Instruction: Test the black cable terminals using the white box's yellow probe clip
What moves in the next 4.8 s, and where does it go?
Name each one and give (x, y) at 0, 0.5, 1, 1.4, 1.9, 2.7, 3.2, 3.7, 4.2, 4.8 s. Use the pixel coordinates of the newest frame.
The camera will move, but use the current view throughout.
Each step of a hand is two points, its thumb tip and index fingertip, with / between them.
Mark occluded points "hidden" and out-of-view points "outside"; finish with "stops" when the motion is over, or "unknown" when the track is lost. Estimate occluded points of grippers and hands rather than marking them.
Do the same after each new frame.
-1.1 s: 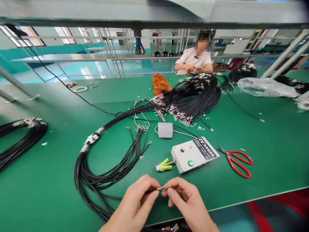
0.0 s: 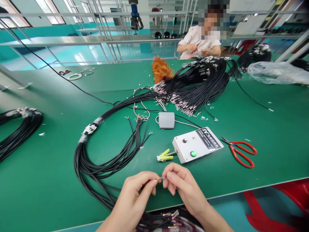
black cable: (154, 181) (154, 179) (155, 177) (153, 174) (150, 168) (154, 158) (153, 158) (154, 158) (154, 157) (146, 159)
left hand: (158, 179)/(161, 190) (156, 178)/(158, 189) (156, 178)/(162, 174) (157, 173)/(156, 172) (155, 167)/(153, 167) (156, 158)/(156, 159) (157, 158)/(156, 158) (156, 159)/(157, 159) (155, 159)/(158, 159) (146, 158)/(148, 154)
right hand: (166, 172)/(163, 178) (161, 176)/(162, 181) (158, 175)/(160, 181) (162, 174)/(161, 179) (167, 159)/(165, 156) (167, 153)/(169, 155) (167, 153)/(169, 155) (167, 154)/(168, 154) (203, 162)/(198, 159) (197, 172)/(194, 172)

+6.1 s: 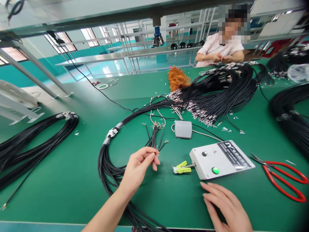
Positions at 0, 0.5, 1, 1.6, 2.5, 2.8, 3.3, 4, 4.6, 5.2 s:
black cable: hidden hidden hidden (165, 202) (173, 193) (177, 191) (176, 189) (172, 189) (174, 191) (170, 171)
left hand: (157, 153)/(159, 156) (144, 137)/(140, 135) (151, 179)/(152, 170) (154, 205)/(159, 212) (181, 193)/(184, 204) (181, 191)/(184, 202) (180, 190)/(181, 206) (179, 187)/(179, 189) (177, 188)/(177, 197) (174, 168)/(170, 173)
right hand: (210, 200)/(203, 197) (210, 199)/(203, 195) (210, 200)/(203, 195) (207, 204)/(200, 198) (187, 193)/(187, 192) (190, 184)/(188, 183) (190, 185)/(187, 189) (180, 188)/(180, 196) (179, 194)/(182, 195) (183, 167)/(185, 167)

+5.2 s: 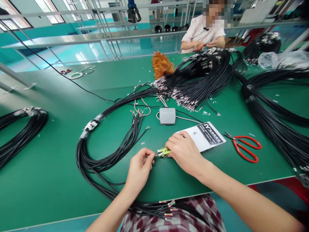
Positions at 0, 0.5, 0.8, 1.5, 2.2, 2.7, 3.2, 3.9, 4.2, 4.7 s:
black cable: (154, 157) (155, 155) (154, 155) (135, 143) hidden hidden hidden hidden hidden hidden
black cable: hidden hidden hidden hidden (149, 212) (160, 183) (161, 178) (159, 176) stops
left hand: (157, 153)/(154, 158) (157, 152)/(156, 157) (156, 152)/(157, 157) (135, 139)/(136, 141) (144, 217)/(148, 225) (163, 183)/(166, 191) (162, 177)/(164, 189) (161, 176)/(163, 188) stops
right hand: (167, 151)/(168, 151) (167, 152)/(167, 150) (195, 157)/(192, 154) (195, 173)/(190, 173) (188, 179)/(183, 178) (175, 175)/(172, 179) (172, 170)/(169, 175) (169, 168)/(166, 172) (167, 173)/(166, 177) (167, 173)/(167, 178)

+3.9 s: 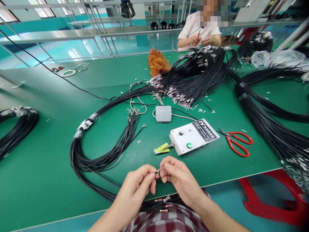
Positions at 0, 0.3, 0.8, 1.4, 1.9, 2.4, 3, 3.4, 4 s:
black cable: (154, 173) (154, 173) (154, 174) (155, 176) (155, 175) (153, 175) (153, 174) (154, 176) (152, 179)
left hand: (157, 173)/(158, 184) (157, 172)/(157, 184) (157, 173)/(157, 184) (156, 176)/(158, 186) (156, 175)/(158, 185) (156, 175)/(157, 185) (155, 175)/(157, 184) (156, 177)/(157, 187) (159, 177)/(162, 173)
right hand: (164, 164)/(161, 168) (162, 170)/(162, 173) (162, 169)/(162, 174) (164, 172)/(164, 171) (167, 171)/(165, 174) (163, 173)/(161, 175) (161, 173)/(160, 175) (162, 175)/(160, 170) (156, 177)/(158, 181)

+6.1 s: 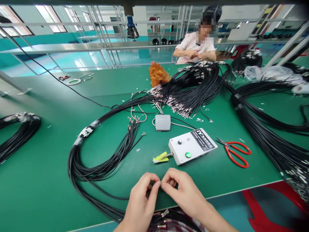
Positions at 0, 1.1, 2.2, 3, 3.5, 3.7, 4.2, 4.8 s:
black cable: (156, 184) (143, 170) (148, 161) (115, 129) (129, 172) stops
black cable: hidden hidden hidden hidden hidden (147, 216) (151, 191) (152, 185)
left hand: (158, 183)/(160, 186) (148, 166)/(148, 172) (152, 159)/(153, 164) (119, 129)/(120, 125) (145, 214)/(150, 222) (143, 217)/(148, 221) (156, 190)/(158, 197) (159, 184)/(158, 192)
right hand: (163, 183)/(165, 190) (164, 158)/(162, 156) (197, 165)/(191, 164) (191, 183)/(184, 184) (188, 182)/(183, 179) (185, 184)/(180, 182) (160, 226)/(150, 224) (160, 180)/(163, 183)

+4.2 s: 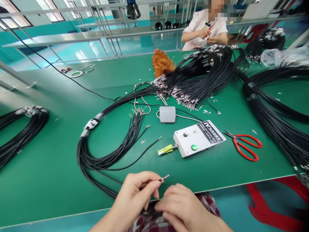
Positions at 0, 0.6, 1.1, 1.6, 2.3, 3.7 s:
black cable: (155, 181) (157, 176) (157, 172) (158, 172) (157, 171) (154, 153)
left hand: (161, 180)/(163, 186) (164, 175)/(162, 182) (162, 174)/(161, 177) (160, 171)/(161, 174) (157, 167)/(160, 173) (155, 151)/(157, 155)
right hand: (164, 212)/(155, 210) (165, 171)/(167, 174) (162, 172)/(162, 176) (161, 172)/(165, 180) (162, 167)/(163, 169) (168, 150)/(165, 148)

